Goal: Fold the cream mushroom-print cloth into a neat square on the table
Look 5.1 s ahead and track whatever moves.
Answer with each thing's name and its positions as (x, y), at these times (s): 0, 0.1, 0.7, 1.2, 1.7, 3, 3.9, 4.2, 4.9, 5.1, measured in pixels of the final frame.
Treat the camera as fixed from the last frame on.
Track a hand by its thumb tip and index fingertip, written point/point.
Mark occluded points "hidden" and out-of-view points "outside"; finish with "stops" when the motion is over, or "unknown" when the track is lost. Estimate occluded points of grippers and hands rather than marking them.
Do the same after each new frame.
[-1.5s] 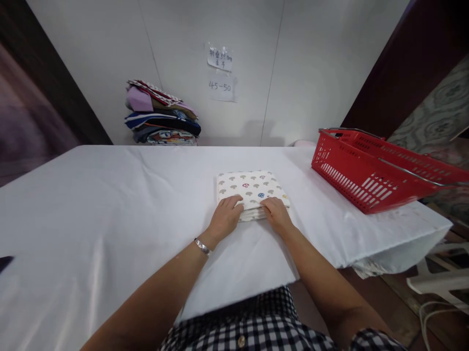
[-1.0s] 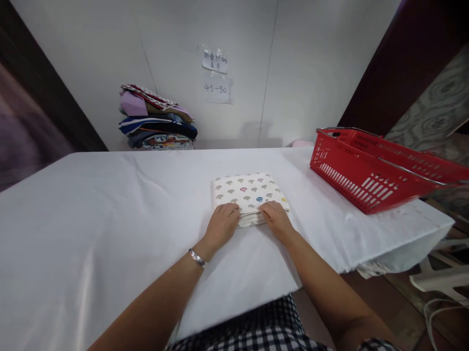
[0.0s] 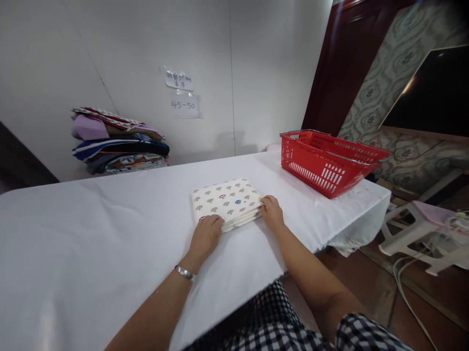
left hand: (219, 226)/(225, 223) (219, 226)/(225, 223) (217, 228)/(223, 225) (218, 225)/(224, 224) (216, 227)/(224, 226) (228, 224)/(229, 223) (226, 221)/(226, 224) (226, 223)/(233, 223) (232, 221)/(236, 222) (231, 222)/(236, 223)
right hand: (264, 206)/(258, 200) (265, 206)/(259, 200) (266, 209)/(259, 206) (260, 209)/(254, 209) (261, 211)/(255, 212) (248, 216)/(242, 215) stops

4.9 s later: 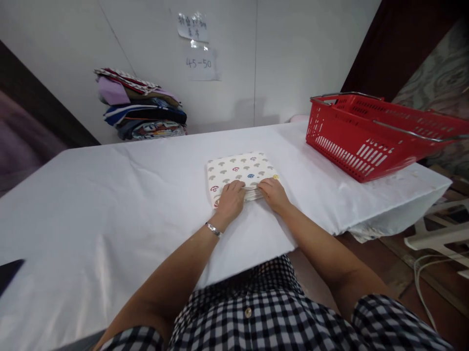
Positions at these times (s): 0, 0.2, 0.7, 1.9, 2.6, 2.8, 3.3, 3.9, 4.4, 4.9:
left hand: (242, 194)/(246, 195) (241, 195)/(246, 196) (241, 193)/(245, 194) (235, 193)/(238, 189) (238, 196)/(239, 198) (237, 195)/(240, 196) (239, 196)/(240, 195) (232, 196)/(236, 193) (226, 198)/(235, 194) (220, 202)/(230, 196)
right hand: (258, 187)/(253, 187) (258, 190)/(253, 189) (255, 191)/(249, 186) (256, 191)/(251, 188) (255, 191)/(251, 188) (255, 192)/(249, 188) (253, 192)/(248, 187) (249, 194)/(244, 186) (266, 189)/(257, 185) (267, 191)/(258, 189)

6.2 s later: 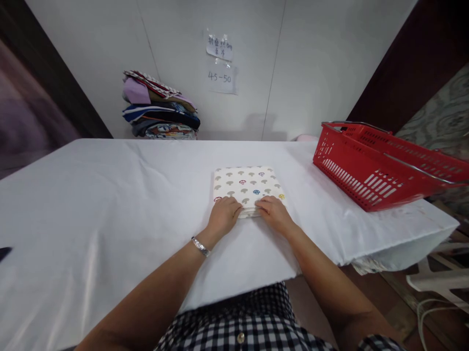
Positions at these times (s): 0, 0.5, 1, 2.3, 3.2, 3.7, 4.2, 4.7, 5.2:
left hand: (242, 208)/(241, 211) (241, 207)/(241, 212) (233, 212)/(234, 211) (217, 213)/(219, 213) (217, 218)/(219, 214) (222, 216)/(219, 214) (217, 215)/(217, 214) (221, 213)/(229, 206) (222, 215)/(229, 211)
right hand: (259, 209)/(253, 207) (259, 208)/(253, 207) (259, 210)/(252, 207) (229, 212)/(224, 213) (224, 215)/(219, 216) (243, 213)/(235, 207) (273, 209)/(268, 205) (283, 200)/(282, 203) (282, 202)/(282, 200)

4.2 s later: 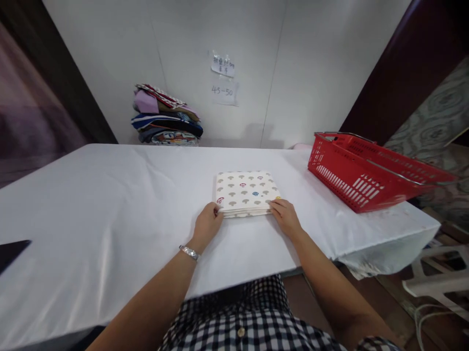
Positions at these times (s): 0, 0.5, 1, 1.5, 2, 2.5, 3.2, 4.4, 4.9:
left hand: (220, 214)/(220, 213) (224, 212)/(231, 206) (224, 214)/(231, 211) (237, 209)/(238, 210) (237, 207)/(237, 211) (237, 211)/(238, 215) (243, 202)/(244, 201) (218, 178)/(222, 173) (217, 174)/(218, 169)
right hand: (272, 210)/(267, 206) (280, 201)/(280, 204) (279, 203)/(280, 202) (263, 206)/(259, 205) (261, 206)/(257, 207) (263, 209)/(256, 208) (254, 187)/(249, 184) (265, 190)/(269, 183) (259, 187)/(263, 177)

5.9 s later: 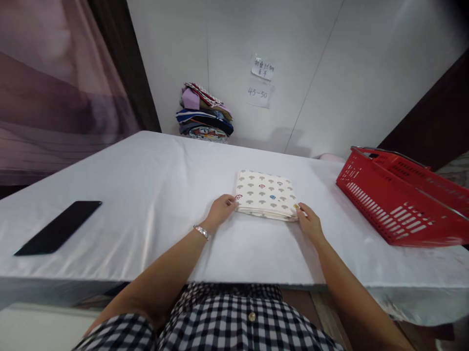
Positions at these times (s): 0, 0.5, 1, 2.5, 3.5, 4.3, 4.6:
left hand: (235, 203)/(234, 202) (238, 209)/(236, 207) (237, 208)/(235, 207) (239, 208)/(240, 207) (255, 207)/(255, 207) stops
right hand: (297, 209)/(296, 204) (292, 217)/(293, 207) (294, 217)/(294, 207) (290, 216)/(289, 208) (280, 212)/(275, 209) stops

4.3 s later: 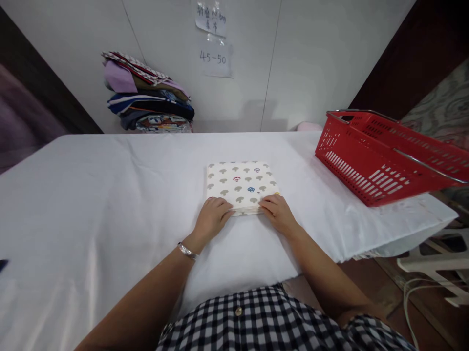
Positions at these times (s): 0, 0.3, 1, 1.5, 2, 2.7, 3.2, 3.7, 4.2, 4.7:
cream mushroom-print cloth: (241, 186) (241, 187) (240, 186) (239, 188) (242, 189) (249, 198) (251, 193) (244, 193) stops
left hand: (232, 210)/(233, 210) (231, 209)/(233, 209) (231, 214)/(234, 206) (228, 213)/(237, 207) (212, 202)/(210, 194) (232, 225)/(231, 216) (210, 194)/(216, 187) unknown
right hand: (262, 208)/(256, 205) (262, 207)/(255, 204) (262, 207)/(256, 206) (262, 209)/(256, 206) (276, 196)/(277, 190) (278, 182)/(277, 173) (240, 235)/(234, 217) (236, 235)/(230, 217) (234, 232)/(230, 214) (276, 216)/(269, 205)

